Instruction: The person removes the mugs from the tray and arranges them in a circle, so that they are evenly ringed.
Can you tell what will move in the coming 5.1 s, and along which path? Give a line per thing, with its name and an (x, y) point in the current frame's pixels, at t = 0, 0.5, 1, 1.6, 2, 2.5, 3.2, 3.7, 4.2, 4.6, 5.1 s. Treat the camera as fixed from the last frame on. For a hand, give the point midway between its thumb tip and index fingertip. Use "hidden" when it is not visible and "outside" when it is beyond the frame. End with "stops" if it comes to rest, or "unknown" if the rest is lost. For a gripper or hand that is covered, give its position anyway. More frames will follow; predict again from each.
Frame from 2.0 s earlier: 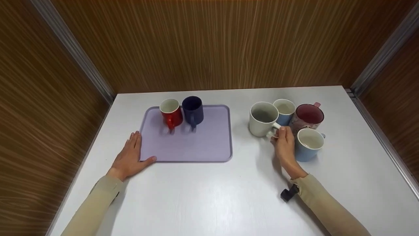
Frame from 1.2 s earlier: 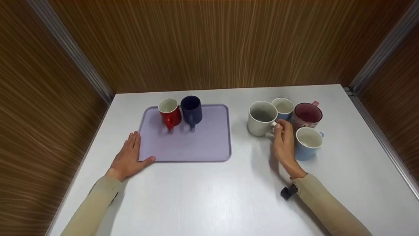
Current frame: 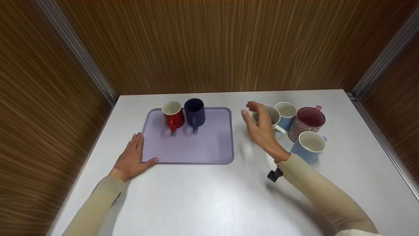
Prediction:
dark blue mug: (195, 112) (195, 112) (195, 112) (195, 112) (195, 112) (195, 111) (195, 113) (195, 116) (199, 116) (203, 117) (211, 119)
right hand: (248, 106) (223, 108) (208, 113) (200, 119) (199, 120) (196, 121) (200, 122) (205, 124) (210, 124) (215, 124) (224, 127)

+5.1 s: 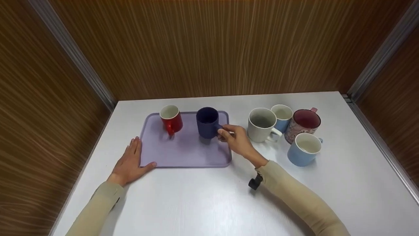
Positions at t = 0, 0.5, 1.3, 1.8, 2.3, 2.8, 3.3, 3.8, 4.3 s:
dark blue mug: (208, 123) (221, 133) (254, 148) (259, 148) (260, 147) stops
right hand: (221, 130) (238, 140) (273, 155) (278, 155) (281, 147) (283, 142) (224, 123) (184, 125) (171, 129)

